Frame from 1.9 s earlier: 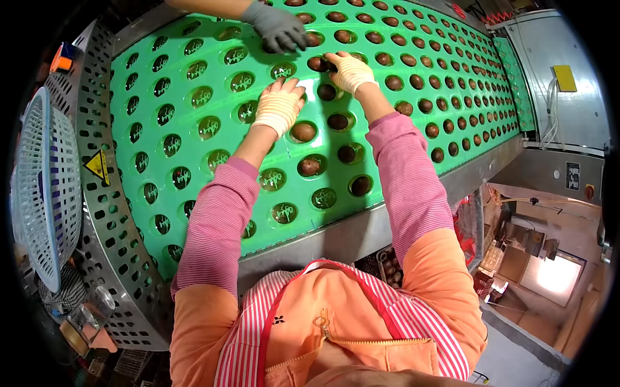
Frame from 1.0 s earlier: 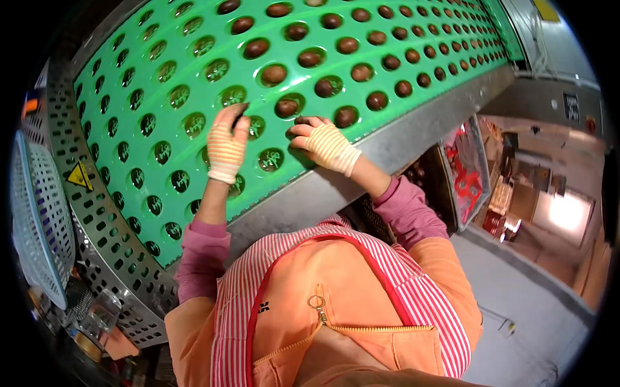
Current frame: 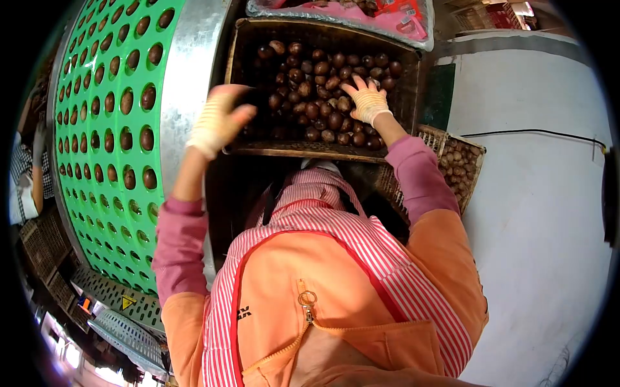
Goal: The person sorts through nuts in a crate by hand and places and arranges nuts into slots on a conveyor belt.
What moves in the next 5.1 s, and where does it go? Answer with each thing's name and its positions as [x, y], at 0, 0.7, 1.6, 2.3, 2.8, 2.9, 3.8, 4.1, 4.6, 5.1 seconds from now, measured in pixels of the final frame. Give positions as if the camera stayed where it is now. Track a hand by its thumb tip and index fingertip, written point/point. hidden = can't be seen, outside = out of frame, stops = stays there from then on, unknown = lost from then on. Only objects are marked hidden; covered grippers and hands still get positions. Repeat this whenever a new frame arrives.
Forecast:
small handful of brown nuts: hidden [306, 90] [250, 111] [145, 269] [121, 242] [110, 236] hidden hidden hidden hidden
handful of brown nuts: hidden [345, 99] [357, 64] [137, 224] [114, 198] [108, 197] hidden hidden hidden hidden
left hand: [247, 111]/[243, 86] [307, 120]/[312, 104] [259, 118]/[254, 94] [147, 270]/[142, 261] [121, 240]/[117, 239] [110, 236]/[108, 234] [135, 222]/[129, 211] [139, 211]/[128, 199] [130, 194]/[115, 189] [340, 131]/[335, 104]
right hand: [355, 113]/[345, 87] [344, 117]/[341, 96] [415, 58]/[362, 19] [149, 239]/[138, 222] [116, 201]/[109, 196] [114, 203]/[105, 195] outside outside [534, 336]/[514, 352] [348, 122]/[346, 95]

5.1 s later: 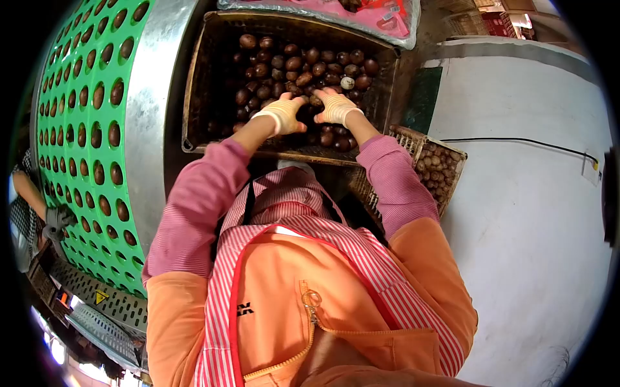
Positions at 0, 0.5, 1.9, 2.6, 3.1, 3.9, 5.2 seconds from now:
small handful of brown nuts: hidden [295, 106] [125, 289] [117, 271] [109, 261] hidden hidden
handful of brown nuts: hidden [323, 108] [104, 243] [94, 263] hidden hidden hidden
left hand: [303, 130]/[302, 101] [310, 131]/[306, 112] [126, 287]/[118, 278] [114, 266]/[111, 269] [109, 261]/[104, 258] [104, 244]/[98, 242] [258, 113]/[264, 101]
right hand: [315, 120]/[316, 92] [327, 130]/[317, 117] [114, 249]/[97, 242] [99, 265]/[95, 268] [97, 251]/[93, 258] [205, 170]/[198, 156] [317, 92]/[324, 74]

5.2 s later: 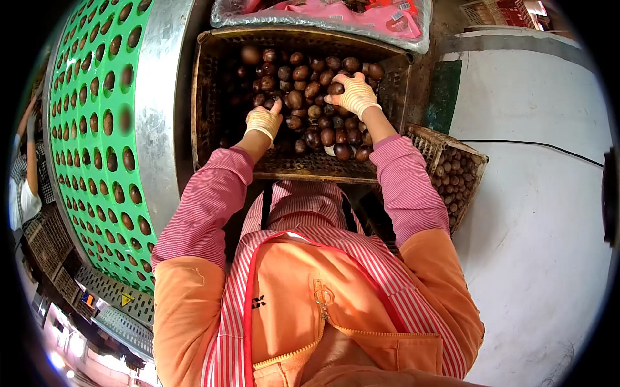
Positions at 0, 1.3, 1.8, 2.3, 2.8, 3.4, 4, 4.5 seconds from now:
small handful of brown nuts: [270, 104] [247, 106] [255, 141] [156, 275] [170, 296] [170, 296] [171, 289] hidden
large handful of brown nuts: [338, 87] [288, 131] [287, 120] [203, 179] [160, 225] [157, 221] [158, 226] [130, 268]
left hand: [271, 124]/[276, 110] [253, 130]/[252, 111] [252, 160]/[249, 131] [164, 275]/[152, 271] [158, 301]/[160, 292] [177, 292]/[167, 292] [172, 287]/[167, 286] [128, 281]/[124, 257]
right hand: [327, 101]/[335, 80] [288, 151]/[280, 128] [281, 135]/[274, 112] [185, 174]/[183, 151] [143, 223]/[146, 214] [146, 212]/[144, 213] [146, 219]/[145, 216] [146, 274]/[124, 270]

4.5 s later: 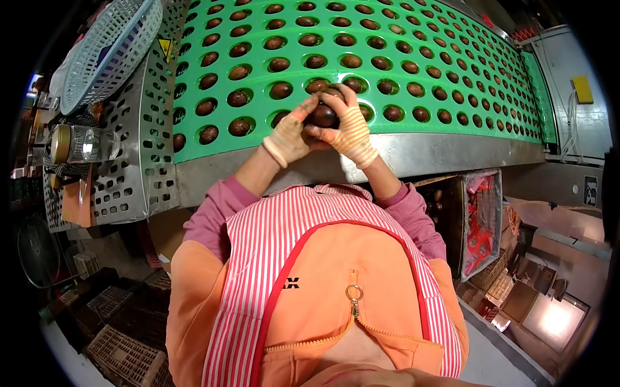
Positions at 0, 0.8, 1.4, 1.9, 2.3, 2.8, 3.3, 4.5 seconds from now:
large handful of brown nuts: [325, 110] [189, 97] hidden hidden hidden hidden hidden hidden
left hand: [314, 103]/[325, 95] [198, 102]/[187, 86] [187, 86]/[179, 71] [185, 89]/[182, 87] [189, 67]/[190, 64] [291, 84]/[301, 67] [435, 195]/[448, 181] [421, 222]/[425, 200]
right hand: [309, 132]/[318, 96] [360, 125]/[373, 108] [360, 127]/[369, 114] [358, 127]/[365, 114] [358, 126]/[366, 115] [362, 133]/[369, 125] [441, 245]/[441, 248] [439, 225]/[427, 219]

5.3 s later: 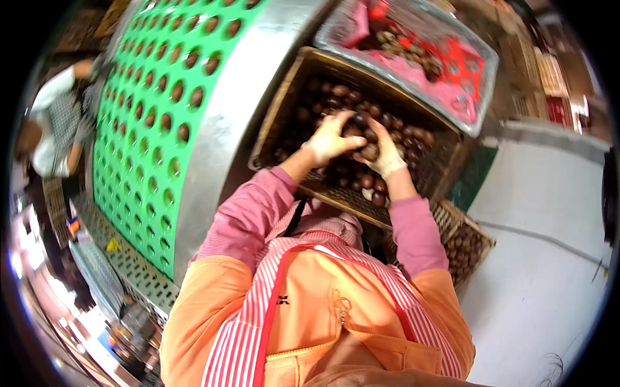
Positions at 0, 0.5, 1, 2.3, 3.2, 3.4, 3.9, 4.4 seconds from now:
double handful of brown nuts: [361, 135] [178, 150] [159, 199] hidden hidden hidden hidden hidden
left hand: [361, 145]/[352, 111] [188, 159]/[165, 132] [165, 205]/[153, 194] [179, 166]/[173, 147] [160, 189]/[153, 179] [181, 161]/[178, 153] [189, 112]/[174, 103] [326, 121]/[331, 102]
right hand: [373, 120]/[362, 119] [165, 139]/[167, 128] [147, 175]/[143, 156] [150, 134]/[148, 123] [283, 121]/[288, 109] [286, 136]/[292, 123] [390, 159]/[400, 152] [348, 137]/[356, 133]

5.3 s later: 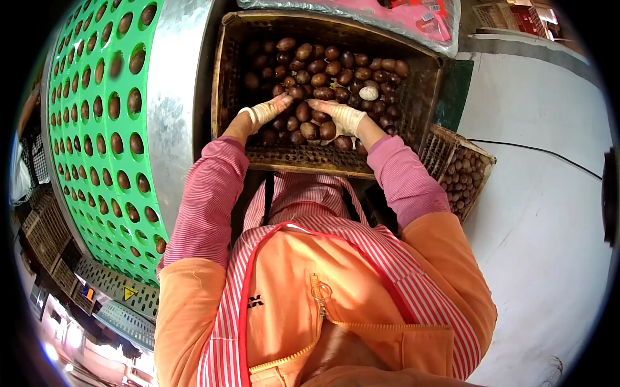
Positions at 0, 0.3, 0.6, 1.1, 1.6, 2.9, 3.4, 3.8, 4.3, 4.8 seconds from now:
double handful of brown nuts: [304, 120] [302, 125] [290, 124] [235, 115] [131, 254] hidden hidden hidden hidden hidden
oval brown nut: hidden hidden hidden hidden hidden [159, 269] [160, 270] [161, 285] hidden hidden
left hand: [291, 97]/[290, 95] [301, 144]/[287, 103] [300, 130]/[284, 93] [229, 141]/[229, 62] [131, 262]/[116, 241] [126, 271]/[121, 267] [136, 273]/[127, 272] [164, 282]/[151, 282] [168, 289]/[160, 287] [182, 290]/[176, 288]
right hand: [311, 101]/[311, 104] [304, 106]/[298, 113] [294, 101]/[289, 109] [240, 79]/[240, 87] [120, 259]/[127, 250] [112, 237]/[109, 232] [162, 273]/[155, 268] [152, 291]/[155, 281] [151, 239]/[139, 237] [164, 219]/[154, 218]

